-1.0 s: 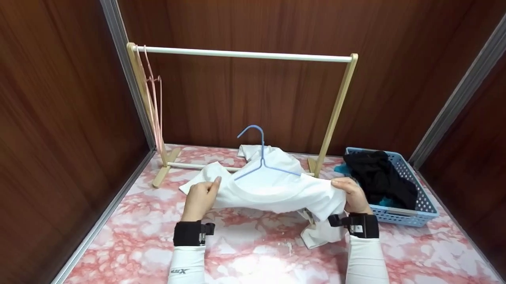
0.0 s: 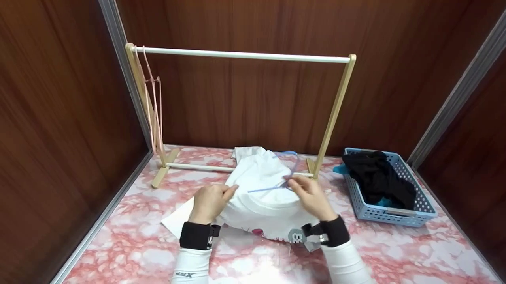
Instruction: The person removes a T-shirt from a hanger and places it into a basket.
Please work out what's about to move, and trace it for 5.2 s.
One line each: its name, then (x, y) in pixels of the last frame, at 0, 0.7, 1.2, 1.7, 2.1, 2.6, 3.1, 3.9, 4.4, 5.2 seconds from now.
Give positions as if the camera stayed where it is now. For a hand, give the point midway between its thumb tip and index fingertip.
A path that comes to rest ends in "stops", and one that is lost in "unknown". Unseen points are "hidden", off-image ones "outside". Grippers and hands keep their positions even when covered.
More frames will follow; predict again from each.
white printed T-shirt: (259, 201) (256, 202) (256, 201) (257, 201) (256, 202) (254, 203) (254, 203) (250, 193) (250, 193) (254, 203)
blue wire hanger: (283, 186) (282, 192) (288, 189) (295, 177) (321, 157) (359, 160) (366, 174) (297, 178) (250, 148) (183, 111)
left hand: (235, 192) (223, 182) (217, 181) (222, 185) (229, 188) (234, 192) (237, 187) (266, 196) (232, 179) (188, 136)
right hand: (290, 178) (288, 191) (295, 188) (313, 177) (335, 162) (363, 168) (364, 173) (291, 180) (277, 193) (292, 198)

